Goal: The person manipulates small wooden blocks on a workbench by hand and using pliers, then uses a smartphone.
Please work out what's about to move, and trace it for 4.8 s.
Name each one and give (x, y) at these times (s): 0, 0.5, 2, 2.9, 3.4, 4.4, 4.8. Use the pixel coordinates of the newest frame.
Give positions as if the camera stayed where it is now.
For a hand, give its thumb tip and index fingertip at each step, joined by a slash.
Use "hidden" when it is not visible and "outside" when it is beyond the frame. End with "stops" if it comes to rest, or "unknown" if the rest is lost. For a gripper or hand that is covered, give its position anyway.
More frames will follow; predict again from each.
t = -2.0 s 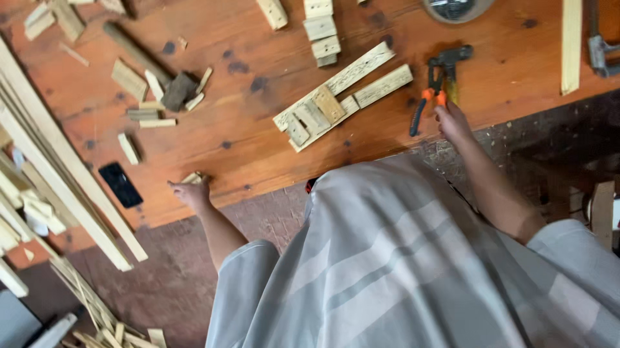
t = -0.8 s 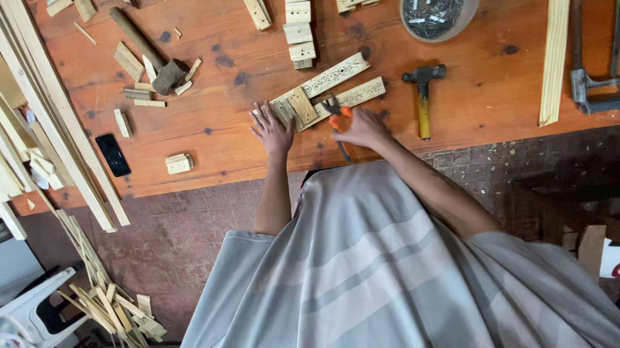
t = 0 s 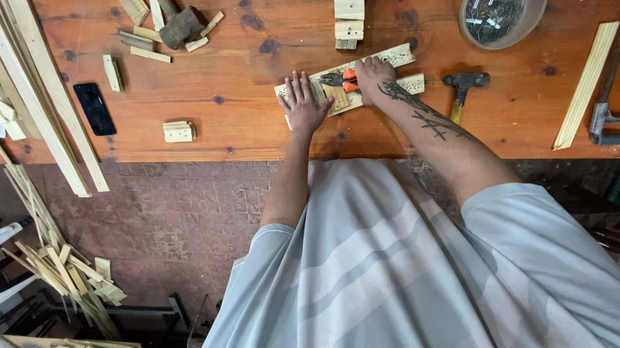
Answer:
orange-handled pliers: (347, 80) (349, 84) (346, 113) (460, 35) (453, 63) (367, 105) (369, 104)
left hand: (334, 97)/(302, 72) (332, 101)/(303, 74) (329, 104)/(302, 74) (334, 110)/(302, 73) (343, 119)/(326, 73) (340, 107)/(329, 80) (345, 116)/(326, 76)
right hand: (368, 100)/(362, 69) (362, 103)/(364, 83) (346, 136)/(359, 111) (465, 37)/(465, 29) (444, 55)/(440, 63) (354, 120)/(380, 110) (361, 117)/(383, 113)

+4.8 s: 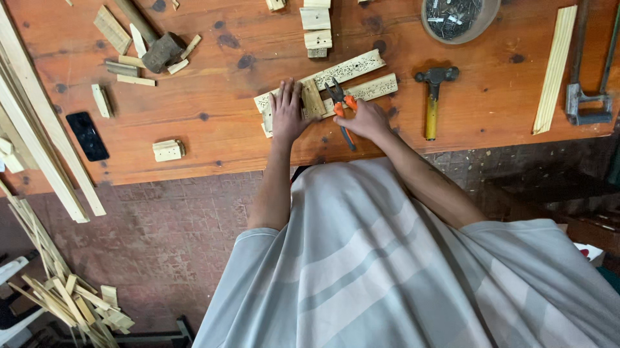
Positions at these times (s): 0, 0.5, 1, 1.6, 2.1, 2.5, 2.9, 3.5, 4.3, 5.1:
orange-handled pliers: (342, 104) (324, 101) (368, 73) (459, 11) (445, 32) (398, 90) (355, 97) (296, 108) (294, 106) (447, 24)
tan wooden block: (312, 99) (310, 98) (310, 98) (294, 93) (207, 140) (147, 128) (157, 135) stops
left hand: (322, 119)/(300, 83) (313, 105)/(298, 79) (315, 111)/(297, 75) (313, 105)/(277, 75) (221, 137)/(187, 142) (165, 126)/(123, 126) (174, 132)/(130, 134) (281, 124)/(258, 109) (290, 113)/(263, 96) (283, 116)/(262, 96)
right hand: (334, 118)/(357, 113) (320, 120)/(339, 98) (352, 86)/(364, 78) (456, 14)/(452, 18) (456, 27)/(447, 48) (415, 89)/(400, 110) (377, 95)/(359, 110) (291, 124)/(310, 108) (294, 126)/(310, 110) (439, 30)/(443, 30)

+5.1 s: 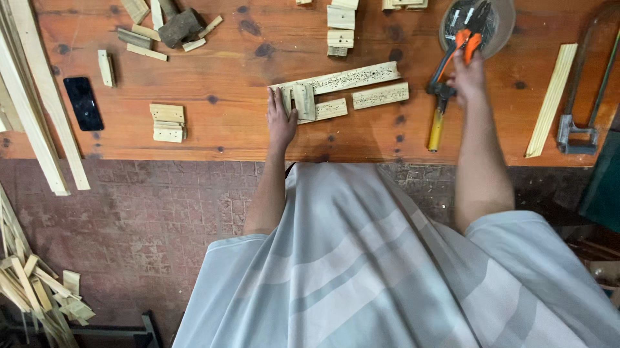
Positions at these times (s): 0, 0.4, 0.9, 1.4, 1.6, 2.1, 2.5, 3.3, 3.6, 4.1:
orange-handled pliers: (466, 43) (382, 94) (316, 123) (317, 123) (315, 124) (316, 122) (319, 121) (340, 98) (467, 44) (458, 56)
left hand: (295, 111)/(277, 87) (296, 113)/(268, 92) (300, 116)/(273, 99) (305, 118)/(272, 98) (306, 121)/(271, 99) (306, 119)/(270, 96) (306, 120)/(269, 96) (305, 120)/(268, 98) (299, 115)/(267, 99) (320, 103)/(299, 83)
right hand: (458, 48)/(461, 49) (362, 106)/(377, 100) (310, 142)/(327, 129) (314, 139)/(327, 135) (312, 139)/(326, 136) (316, 140)/(329, 129) (326, 145)/(332, 120) (332, 127)/(342, 107) (463, 53)/(451, 55) (459, 58)/(445, 77)

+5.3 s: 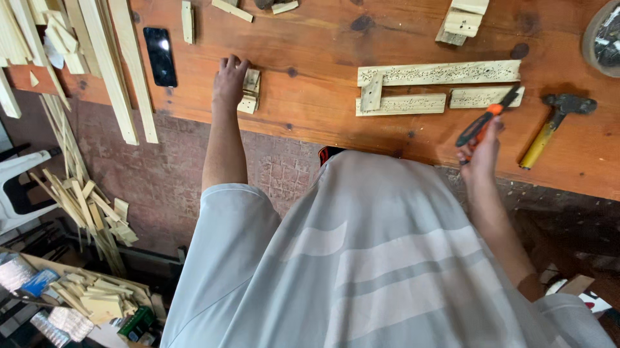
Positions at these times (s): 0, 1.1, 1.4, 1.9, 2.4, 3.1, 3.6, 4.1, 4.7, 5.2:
orange-handled pliers: (490, 115) (386, 100) (387, 100) (388, 99) (395, 100) (436, 105) outside (442, 140) (381, 115) (382, 120)
left hand: (230, 84)/(246, 68) (372, 105)/(362, 82) (373, 103)/(360, 81) (374, 101)/(360, 80) (374, 102)/(360, 80) (375, 102)/(362, 80) (370, 117)/(356, 95) (359, 125)/(353, 101) (366, 99)/(357, 94) (366, 103)/(356, 97)
right hand: (499, 118)/(477, 137) (377, 113)/(406, 97) (382, 116)/(405, 97) (388, 121)/(406, 94) (401, 120)/(412, 99) (424, 118)/(437, 104) outside (415, 161)/(438, 147) (372, 134)/(392, 119) (373, 140)/(394, 122)

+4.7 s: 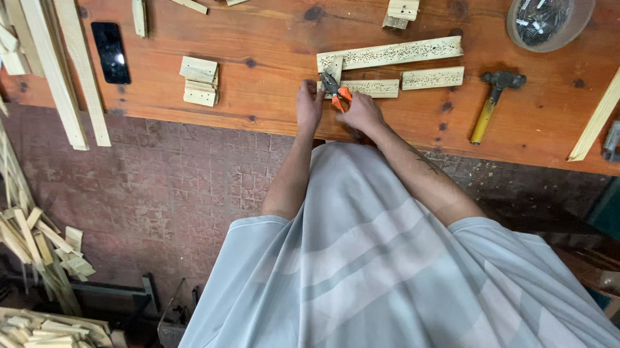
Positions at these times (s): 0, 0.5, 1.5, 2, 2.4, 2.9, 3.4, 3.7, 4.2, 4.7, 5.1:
orange-handled pliers: (339, 97) (340, 98) (415, 57) (539, 43) (473, 91) (434, 110) (446, 129) (459, 114) stops
long speckled wooden slat: (389, 54) (389, 54) (389, 54) (389, 54) (389, 54) (389, 54) (389, 54) (389, 54) (389, 54) (391, 60) (344, 95)
medium speckled wooden slat: (366, 89) (366, 89) (366, 89) (366, 89) (366, 89) (366, 89) (366, 89) (360, 89) (360, 87) (368, 81) (332, 115)
short speckled wooden slat: (433, 78) (433, 78) (433, 78) (433, 78) (433, 78) (433, 78) (433, 78) (433, 78) (429, 78) (423, 76) (376, 99)
small pale wooden block with holes: (332, 71) (332, 71) (330, 73) (310, 75) (199, 59) (196, 69) stops
left hand: (325, 88)/(316, 84) (325, 90)/(315, 85) (330, 91)/(318, 79) (309, 79)/(306, 81) (199, 77)/(191, 67) (166, 60)/(175, 45) (314, 96)/(322, 85) (372, 103)/(383, 76) (367, 97)/(376, 75) (371, 94)/(370, 46) (330, 131)/(319, 95)
right hand: (333, 117)/(351, 103) (334, 120)/(352, 104) (410, 71)/(412, 61) (538, 48)/(526, 55) (476, 96)/(468, 104) (442, 112)/(431, 123) (430, 121)/(438, 142) (443, 116)/(459, 121) (449, 96)/(455, 70) (449, 88)/(445, 53) (392, 91)/(384, 79)

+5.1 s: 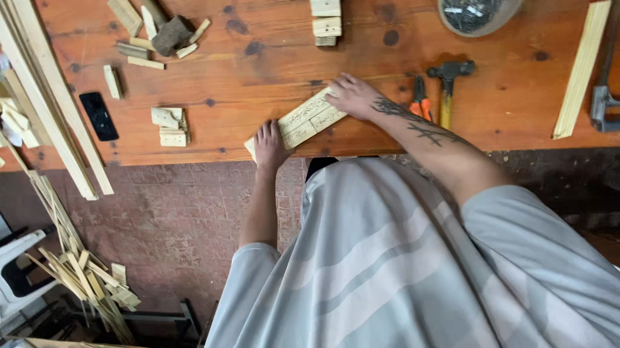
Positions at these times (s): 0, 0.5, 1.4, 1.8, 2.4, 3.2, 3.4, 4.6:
orange-handled pliers: (419, 101) (419, 101) (419, 101) (419, 101) (419, 101) (419, 109) (419, 108) (400, 111)
long speckled wooden slat: (294, 118) (243, 77) outside outside outside stops
medium speckled wooden slat: (294, 136) (260, 112) outside outside outside stops
short speckled wooden slat: (329, 115) (267, 50) outside outside outside hidden hidden hidden
wooden strip with row of blocks: (326, 21) (326, 21) (326, 21) (326, 21) (326, 21) (313, 36) (309, 64) (308, 102)
left hand: (295, 152)/(275, 120) (278, 112)/(239, 113) outside/(208, 3) outside (346, 58)/(306, 24) (313, 112)/(290, 99) (289, 152)/(271, 133) (363, 107)/(358, 80)
right hand: (340, 106)/(327, 96) (272, 87)/(273, 70) (305, 84)/(310, 77) (355, 108)/(357, 108) (377, 85)/(382, 80) (412, 131)/(430, 117) (410, 130)/(432, 116) (402, 118)/(406, 110)

